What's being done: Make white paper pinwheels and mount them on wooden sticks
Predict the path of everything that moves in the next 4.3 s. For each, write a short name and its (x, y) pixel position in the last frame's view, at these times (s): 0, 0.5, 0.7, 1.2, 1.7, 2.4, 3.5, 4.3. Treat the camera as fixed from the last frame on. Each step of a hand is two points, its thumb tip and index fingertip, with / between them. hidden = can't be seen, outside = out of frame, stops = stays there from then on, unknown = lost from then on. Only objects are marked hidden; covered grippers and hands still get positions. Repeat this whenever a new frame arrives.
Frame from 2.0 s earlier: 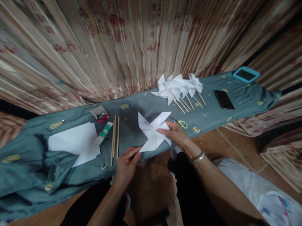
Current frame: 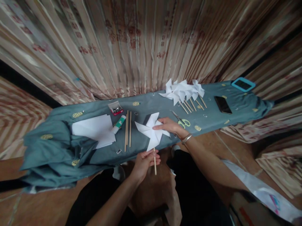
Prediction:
wooden stick: (154, 154) (154, 155) (155, 155) (156, 154) (157, 154) (158, 153) (157, 152) (159, 149)
left hand: (158, 151)/(158, 151) (158, 150)/(158, 152) (159, 150)/(158, 152) (159, 150)/(159, 153) (160, 151)/(160, 154) (162, 150)/(161, 153) (161, 149)/(161, 151) (163, 146)/(163, 148)
right hand: (152, 129)/(154, 128) (151, 132)/(157, 128) (151, 132)/(156, 129) (151, 132)/(156, 130) (151, 132)/(155, 130) (152, 131)/(155, 130) (151, 130)/(157, 130) (152, 119)/(160, 124)

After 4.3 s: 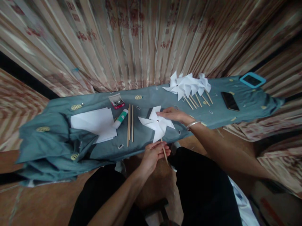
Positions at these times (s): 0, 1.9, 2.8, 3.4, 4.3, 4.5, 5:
white paper pinwheel: (157, 122) (157, 112) (149, 104) (147, 102) (145, 101) (145, 101) (142, 100)
wooden stick: (163, 145) (162, 134) (156, 125) (154, 123) (153, 123) (153, 123) (150, 123)
left hand: (168, 142)/(166, 144) (167, 132)/(165, 133) (160, 122)/(159, 124) (158, 120)/(157, 121) (157, 120)/(156, 121) (157, 120)/(156, 121) (154, 120)/(154, 121)

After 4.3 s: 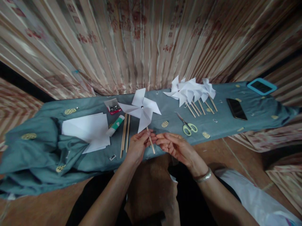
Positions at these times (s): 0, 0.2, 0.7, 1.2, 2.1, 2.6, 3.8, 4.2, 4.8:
white paper pinwheel: (142, 109) (142, 109) (138, 108) (138, 110) (142, 111) (134, 108) (157, 117) (155, 116) (154, 115)
wooden stick: (149, 134) (149, 134) (146, 133) (145, 135) (149, 136) (144, 133) (159, 142) stops
left hand: (154, 131)/(153, 131) (154, 131)/(153, 132) (151, 131)/(150, 131) (149, 134)/(150, 133) (152, 135)/(153, 135) (149, 131)/(148, 132) (164, 142)/(163, 142) stops
right hand: (164, 134)/(157, 137) (163, 137)/(158, 135) (167, 131)/(160, 131) (190, 176)/(188, 168) outside (154, 137)/(156, 145) (174, 120)/(172, 117) (171, 123)/(171, 120) (168, 125)/(168, 127)

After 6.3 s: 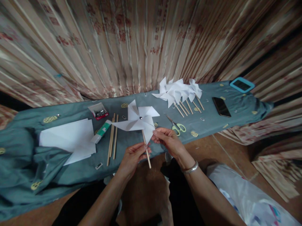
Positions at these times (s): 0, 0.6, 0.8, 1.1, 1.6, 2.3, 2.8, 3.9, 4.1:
right hand: (153, 131)/(153, 136) (150, 134)/(151, 139) (149, 135)/(150, 140) (146, 137)/(149, 141) (159, 126)/(159, 131) (161, 120)/(160, 117) (160, 121)/(159, 120) (158, 122)/(158, 126) (157, 123)/(157, 127)

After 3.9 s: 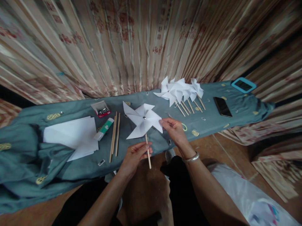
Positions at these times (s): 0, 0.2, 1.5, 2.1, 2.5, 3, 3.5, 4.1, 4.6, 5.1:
right hand: (160, 121)/(159, 124) (159, 121)/(159, 125) (156, 125)/(158, 132) (154, 128)/(155, 135) (151, 132)/(153, 138) (150, 133)/(153, 140) (160, 119)/(160, 114) (159, 120)/(159, 118) (157, 122)/(157, 120) (156, 124)/(156, 122)

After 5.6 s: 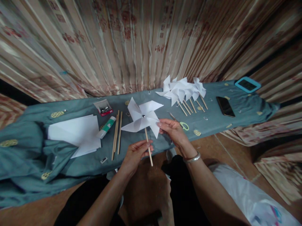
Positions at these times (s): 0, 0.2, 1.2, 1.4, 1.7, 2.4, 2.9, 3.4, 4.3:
right hand: (157, 124)/(156, 123) (156, 124)/(156, 124) (152, 129)/(151, 129) (151, 130)/(151, 131) (146, 134)/(150, 137) (167, 117)/(167, 114) (161, 121)/(163, 118) (157, 125)/(158, 122) (150, 133)/(152, 130)

